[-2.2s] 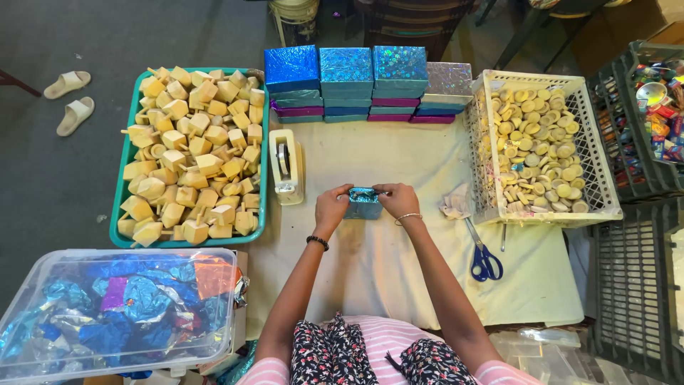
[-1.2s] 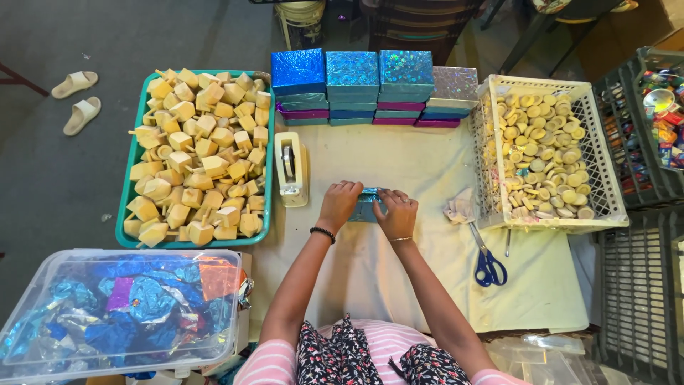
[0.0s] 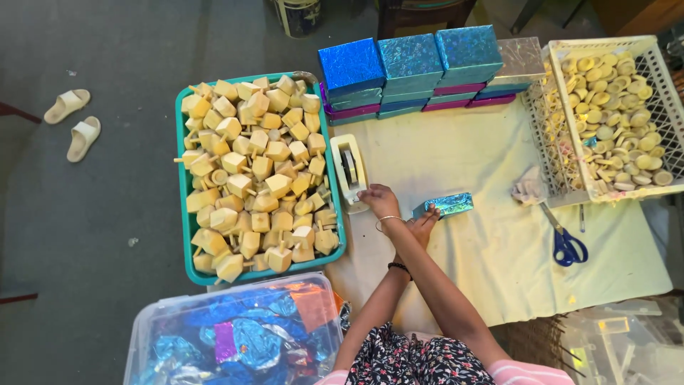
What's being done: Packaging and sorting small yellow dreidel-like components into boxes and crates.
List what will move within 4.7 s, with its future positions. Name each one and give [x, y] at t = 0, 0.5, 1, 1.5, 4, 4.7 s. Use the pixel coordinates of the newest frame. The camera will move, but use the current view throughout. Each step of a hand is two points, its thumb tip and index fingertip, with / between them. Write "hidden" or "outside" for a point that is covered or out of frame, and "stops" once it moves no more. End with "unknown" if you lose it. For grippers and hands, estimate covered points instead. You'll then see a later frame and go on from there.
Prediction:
light blue foil-wrapped box: [446, 205] [447, 205] [446, 206] [453, 206] [543, 34] [543, 34]
pale pink cloth rag: [528, 187] [528, 187] [528, 187] [528, 187] [528, 187] [551, 196]
right hand: [360, 193]/[361, 193] [378, 206]/[380, 206] [459, 196]/[481, 178] [443, 211]/[477, 189] [555, 168]/[556, 154] [542, 217]/[541, 202]

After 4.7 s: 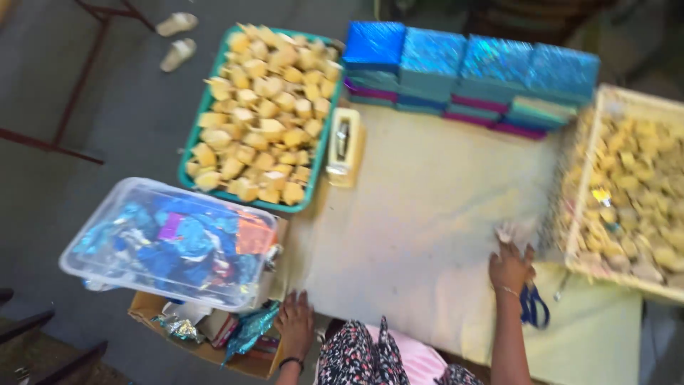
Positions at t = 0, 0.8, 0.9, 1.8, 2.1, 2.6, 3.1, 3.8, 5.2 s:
pale pink cloth rag: [506, 234] hidden hidden hidden hidden hidden hidden hidden [547, 278]
left hand: [312, 307]/[304, 290] [245, 100]/[225, 81] [232, 99]/[214, 82] [231, 118]/[213, 88] [239, 113]/[225, 99] [244, 114]/[225, 108] [242, 101]/[221, 96] [344, 166]/[335, 157] [373, 221]/[361, 211]
right hand: [489, 253]/[495, 238] [426, 229]/[425, 226] [429, 235]/[427, 232] [424, 236]/[419, 237] [421, 236]/[420, 238] [417, 242]/[417, 243] [416, 238]/[415, 239] [404, 240]/[403, 235] [525, 190]/[539, 174]

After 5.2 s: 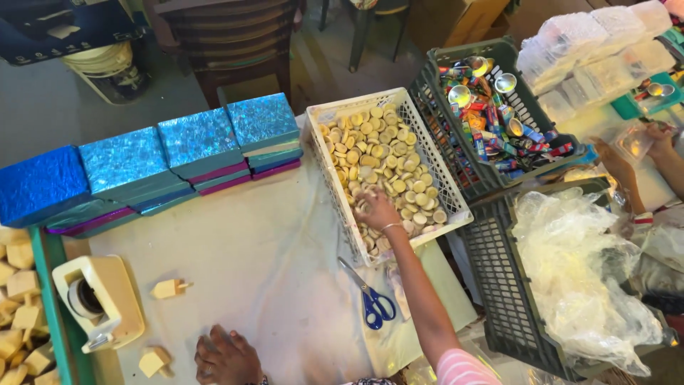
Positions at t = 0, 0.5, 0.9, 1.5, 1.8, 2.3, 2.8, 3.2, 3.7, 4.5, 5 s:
handful of small wooden discs: hidden hidden [415, 182] [420, 187] [423, 189] [428, 193] hidden hidden hidden [402, 213] [382, 252]
right hand: [355, 215]/[360, 194] [410, 199]/[406, 182] [417, 183]/[417, 174] [406, 191]/[400, 188] [397, 201]/[400, 189] [440, 180]/[430, 179] [389, 208]/[386, 207] [387, 213]/[392, 210] [390, 227]/[394, 215] [391, 220]/[398, 209] [395, 235]/[382, 227]

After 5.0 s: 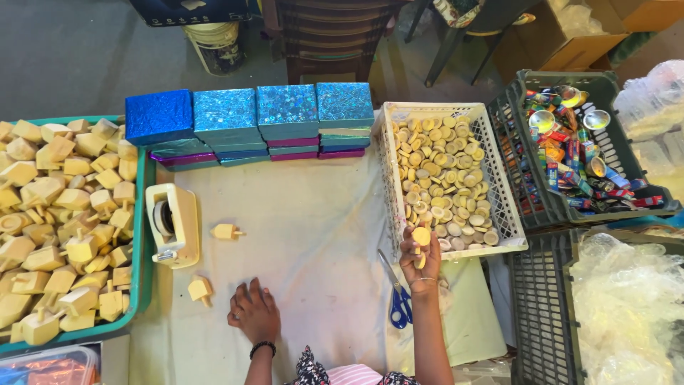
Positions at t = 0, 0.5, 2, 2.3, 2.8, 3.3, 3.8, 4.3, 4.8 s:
pale pink cloth rag: [444, 296] [444, 296] [444, 296] [444, 296] [444, 296] [440, 286] [343, 257] [258, 298] [293, 287]
wooden dreidel: [224, 231] [224, 231] [224, 231] [224, 231] [271, 216] [357, 186] [338, 202] stops
wooden dreidel: [200, 289] [200, 289] [199, 288] hidden hidden hidden [306, 265] [291, 280] [276, 295]
handful of small wooden discs: [421, 242] hidden [367, 224] stops
left hand: [266, 292]/[255, 280] [267, 289]/[256, 276] [228, 291]/[204, 288] [227, 261]/[205, 247] [267, 225]/[267, 210] [353, 198]/[352, 181] [300, 256]/[295, 246] [274, 285]/[274, 276] [289, 286]/[292, 276]
right hand: [436, 232]/[424, 222] [368, 224]/[366, 222] [349, 284]/[361, 260] [348, 285]/[361, 262] [350, 288]/[363, 265] [425, 305]/[431, 291] [360, 267]/[363, 250] [281, 306]/[273, 284] [306, 263]/[298, 266]

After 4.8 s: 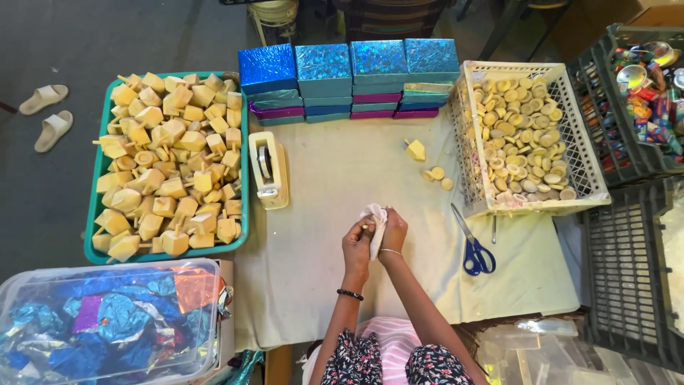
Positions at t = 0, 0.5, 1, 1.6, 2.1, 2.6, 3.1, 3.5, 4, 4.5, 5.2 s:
pale pink cloth rag: [375, 225] [376, 216] [375, 218] [360, 230] [365, 235] [367, 233] [357, 223] [372, 229] [367, 231] [378, 210] [378, 217]
left hand: [370, 225]/[372, 217] [364, 212]/[366, 218] [367, 213]/[371, 212] [353, 216]/[361, 209] [356, 226]/[365, 219] [362, 215]/[363, 214] [351, 214]/[354, 213] [361, 216]/[364, 215] [354, 215]/[352, 214] [364, 223]/[356, 214] [352, 216]/[353, 221]
right hand: [385, 206]/[376, 209] [384, 203]/[378, 208] [381, 199]/[370, 206] [370, 203]/[365, 210] [364, 201]/[372, 190] [371, 207]/[369, 195] [359, 212]/[355, 208] [371, 208]/[363, 217] [371, 210]/[364, 220] [398, 195]/[386, 191] [389, 212]/[387, 201]

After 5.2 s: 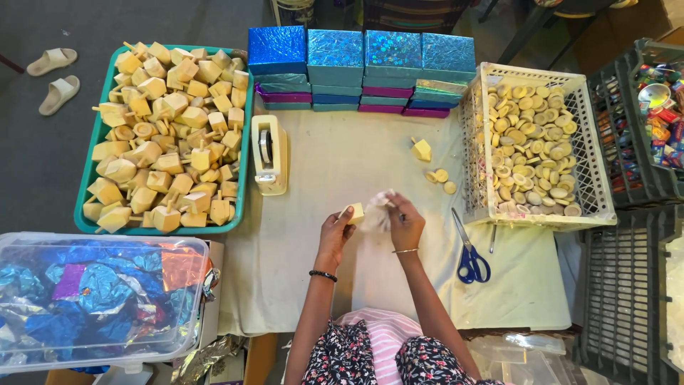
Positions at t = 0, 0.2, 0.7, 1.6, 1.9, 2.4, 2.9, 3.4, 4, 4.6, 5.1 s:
pale pink cloth rag: [376, 212] [365, 209] [362, 216] [368, 214] [376, 213] [369, 213] [360, 199] [355, 214] [385, 200] [345, 220] [381, 214]
wooden dreidel: [354, 213] [354, 215] [354, 214] [361, 208] [365, 208] [356, 207] hidden hidden [343, 225] hidden hidden
left hand: [350, 208]/[351, 214] [356, 213]/[357, 214] [348, 206]/[352, 214] [356, 215]/[352, 204] [362, 215]/[357, 200] [356, 213]/[352, 199] [353, 209]/[357, 202] [344, 209]/[357, 205] [334, 209]/[340, 206] [332, 203]/[350, 201] [363, 212]/[363, 199]
right hand: [388, 208]/[387, 197] [382, 212]/[383, 192] [372, 220]/[369, 210] [379, 215]/[377, 205] [384, 216]/[383, 208] [381, 210]/[380, 203] [356, 212]/[352, 204] [364, 199]/[360, 199] [408, 188]/[407, 180] [380, 198]/[373, 189] [392, 206]/[382, 202]

